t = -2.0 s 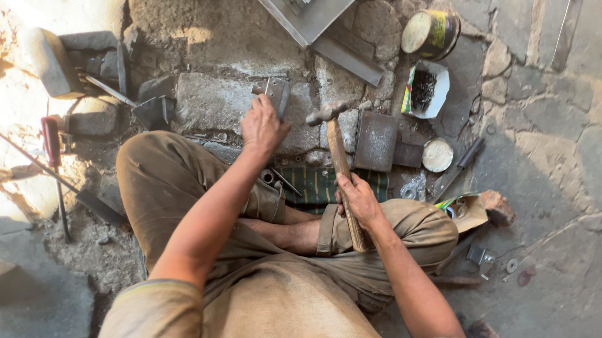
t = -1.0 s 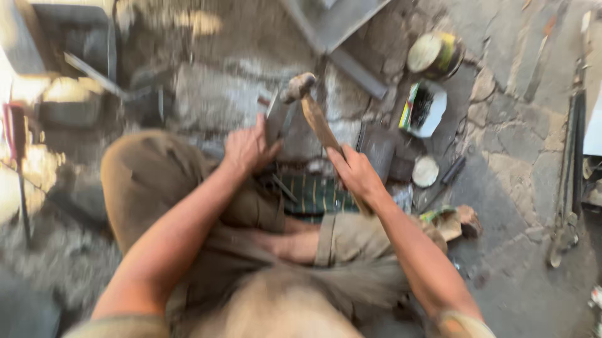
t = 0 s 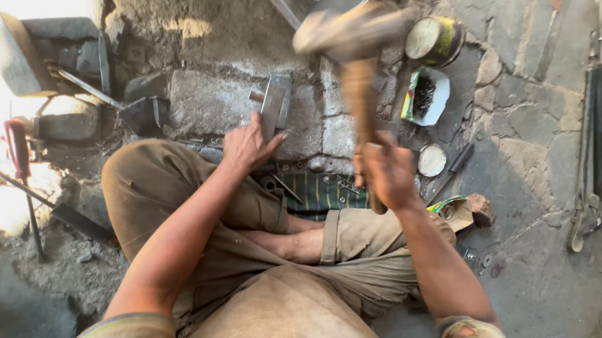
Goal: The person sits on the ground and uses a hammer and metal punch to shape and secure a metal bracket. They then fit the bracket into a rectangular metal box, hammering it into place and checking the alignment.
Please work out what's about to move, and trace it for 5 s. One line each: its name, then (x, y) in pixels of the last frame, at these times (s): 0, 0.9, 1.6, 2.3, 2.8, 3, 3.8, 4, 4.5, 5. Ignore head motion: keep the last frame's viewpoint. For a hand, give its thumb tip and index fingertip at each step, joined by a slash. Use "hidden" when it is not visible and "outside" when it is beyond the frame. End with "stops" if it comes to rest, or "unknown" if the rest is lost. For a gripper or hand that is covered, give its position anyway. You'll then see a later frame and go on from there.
ball-peen hammer with wooden handle: (362, 99) (331, 111) (315, 103) (314, 199) (317, 208) stops
short angled metal bracket: (272, 109) (268, 101) (267, 100) (263, 106) (227, 129) (224, 130) (228, 122) (229, 126) (266, 165) (288, 216)
flat rectangular dark metal slab: (376, 141) (376, 141) (376, 141) (376, 141) (377, 142) (371, 147) (382, 105) (378, 114) stops
left hand: (282, 131)/(251, 107) (283, 127)/(249, 106) (280, 129)/(247, 110) (278, 136)/(240, 112) (235, 138)/(226, 133) (234, 138)/(224, 133) (239, 132)/(225, 127) (240, 136)/(221, 122) (257, 173)/(254, 136) (282, 222)/(296, 177)
right hand: (373, 145)/(353, 150) (332, 145)/(329, 147) (325, 125)/(326, 137) (329, 196)/(327, 208) (349, 144)/(394, 136) (346, 150)/(388, 132) (356, 132)/(381, 95) (368, 156)/(375, 146) (359, 167)/(364, 163) (307, 188)/(308, 179)

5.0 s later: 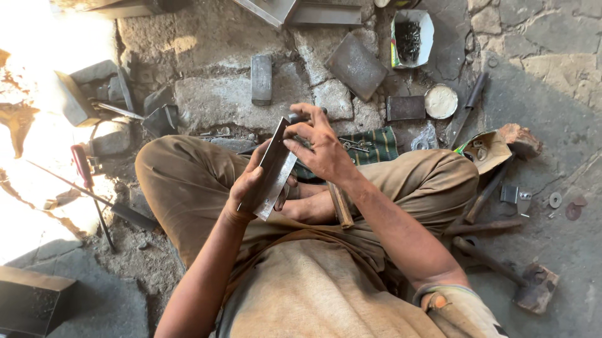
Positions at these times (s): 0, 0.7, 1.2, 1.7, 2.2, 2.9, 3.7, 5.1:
ball-peen hammer with wooden handle: (329, 178) (329, 178) (329, 178) (329, 178) (329, 180) (335, 159) (330, 144) (330, 144)
short angled metal bracket: (270, 171) (275, 175) (275, 180) (269, 158) (260, 99) (218, 96) (225, 110) (261, 100)
thin metal punch rod: (298, 170) (298, 170) (298, 170) (298, 170) (298, 170) (298, 170) (318, 148) (234, 102)
left hand: (256, 171)/(276, 138) (261, 176)/(284, 147) (257, 177)/(282, 153) (265, 169)/(273, 145) (273, 115)/(246, 98) (227, 101)/(219, 99) (240, 122)/(221, 111) (275, 114)/(258, 113)
right hand: (285, 144)/(285, 137) (292, 152)/(292, 143) (286, 158)/(289, 134) (297, 139)/(300, 112) (317, 162)/(319, 161) (322, 146)/(327, 135) (327, 157)/(328, 147) (254, 106)/(254, 105)

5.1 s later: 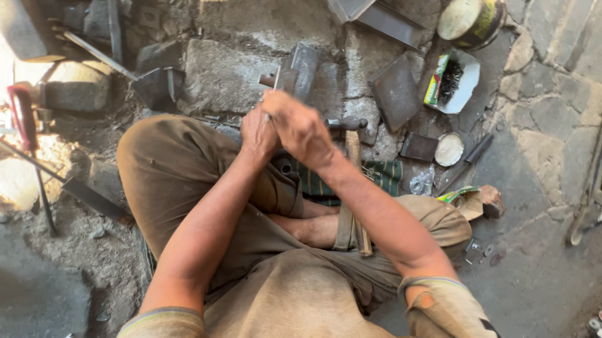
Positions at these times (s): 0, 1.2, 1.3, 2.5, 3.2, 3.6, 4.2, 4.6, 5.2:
short angled metal bracket: (280, 89) (226, 108) (233, 106) (261, 129) (271, 127) (291, 114) (294, 124) stops
thin metal punch rod: (275, 99) (312, 145) (315, 149) hidden hidden hidden hidden hidden hidden
left hand: (291, 111)/(271, 102) (238, 108)/(235, 106) (237, 109)/(231, 98) (251, 124)/(259, 92) (266, 128)/(265, 94) (294, 141)/(277, 97) (296, 150)/(281, 106) stops
right hand: (290, 107)/(289, 105) (308, 111)/(314, 106) (288, 86)/(292, 78) (270, 100)/(274, 94) (276, 104)/(279, 103) (298, 112)/(293, 100) (309, 124)/(298, 111) (294, 127)/(290, 110) (298, 126)/(295, 115)

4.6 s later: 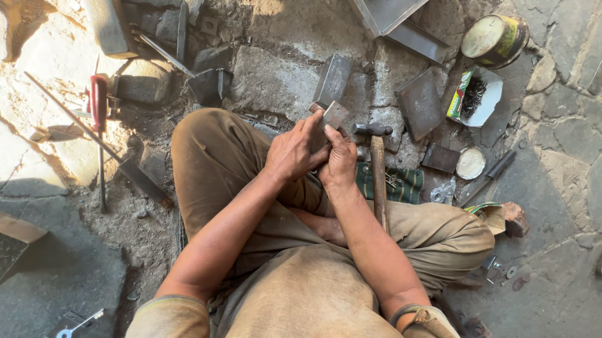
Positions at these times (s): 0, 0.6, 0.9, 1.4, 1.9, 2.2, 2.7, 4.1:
short angled metal bracket: (326, 127) (324, 126) (324, 122) (320, 114) (275, 99) (283, 98) (296, 103) (305, 127)
thin metal punch rod: hidden hidden hidden (335, 153) (336, 157) (337, 158) (338, 161) (329, 81)
small hollow metal socket: (319, 163) (319, 163) (319, 163) (319, 163) (324, 148) (298, 91) (274, 85) (274, 85)
left hand: (328, 151)/(317, 110) (326, 149)/(315, 110) (325, 146)/(315, 107) (321, 136)/(305, 98) (295, 102)/(267, 77) (306, 105)/(269, 74) (315, 121)/(283, 84) (324, 87)/(323, 80)
right hand: (328, 128)/(324, 112) (330, 128)/(328, 118) (332, 126)/(330, 119) (341, 130)/(339, 121) (316, 153)/(324, 139) (307, 103)/(311, 88) (343, 161)/(348, 155) (365, 164)/(389, 141)

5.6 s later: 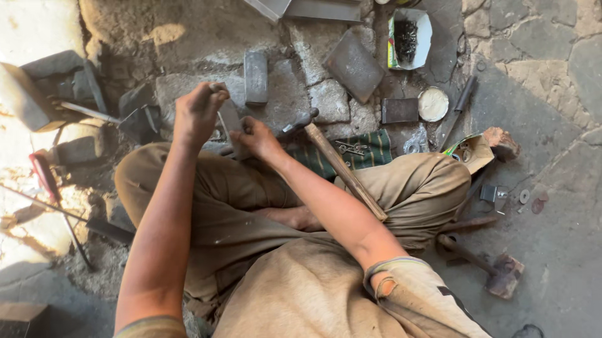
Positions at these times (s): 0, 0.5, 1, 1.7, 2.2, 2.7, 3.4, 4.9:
ball-peen hammer with wooden handle: (341, 169) (341, 169) (341, 169) (341, 169) (341, 169) (341, 169) (316, 163) (322, 160)
short angled metal bracket: (231, 125) (234, 124) (224, 135) (236, 143) (239, 143) (236, 144) (231, 74) (236, 68)
thin metal punch rod: (216, 88) (149, 81) (168, 88) stops
left hand: (217, 90)/(218, 90) (167, 78)/(157, 72) (223, 133)/(211, 114) (235, 148)/(227, 116) (241, 148)/(236, 119) (225, 135)/(225, 118) (251, 83)/(234, 67) (261, 89)/(228, 81)
right hand: (231, 130)/(238, 124) (232, 132)/(239, 129) (304, 137)/(303, 126) (271, 124)/(274, 119) (244, 123)/(242, 118) (246, 114)/(248, 91) (305, 153)/(314, 135) (307, 134)/(312, 133)

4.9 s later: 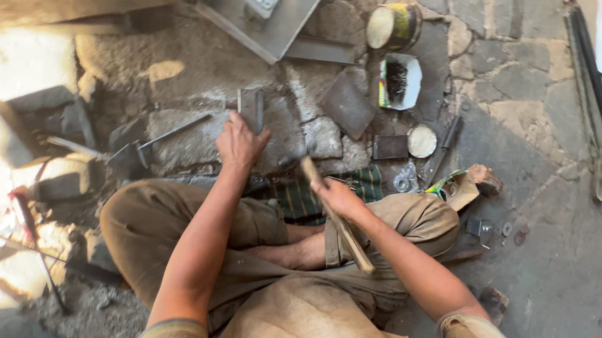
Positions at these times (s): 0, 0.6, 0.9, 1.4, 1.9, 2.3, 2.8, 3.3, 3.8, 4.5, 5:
ball-peen hammer with wooden handle: (333, 208) (334, 223) (334, 223) (334, 223) (334, 223) (334, 223) (334, 223) (347, 196) (307, 137) (295, 140) (310, 139)
short angled metal bracket: (247, 115) (257, 112) (256, 117) (256, 125) (257, 131) (258, 141) (261, 139) (261, 138) (260, 141) (261, 142) (263, 146)
long grey metal channel: (320, 51) (333, 66) (373, 124) (298, 107) (293, 109) (297, 107) (297, 108) (299, 107) (297, 104) (299, 107) (298, 114)
left hand: (269, 131)/(236, 122) (274, 129)/(241, 118) (273, 133)/(243, 124) (274, 138)/(243, 125) (275, 139)/(245, 130) (265, 127)/(244, 85) (261, 126)/(258, 90) (261, 122)/(258, 86) (261, 124)/(256, 87) stops
right hand: (314, 176)/(317, 172) (348, 92)/(359, 60) (384, 151)/(393, 115) (321, 130)/(315, 95) (320, 130)/(312, 94) (324, 129)/(313, 95) (325, 133)/(329, 89) (333, 198)/(345, 171) (318, 158)/(319, 153) (306, 147)/(316, 144) (325, 146)/(323, 150)

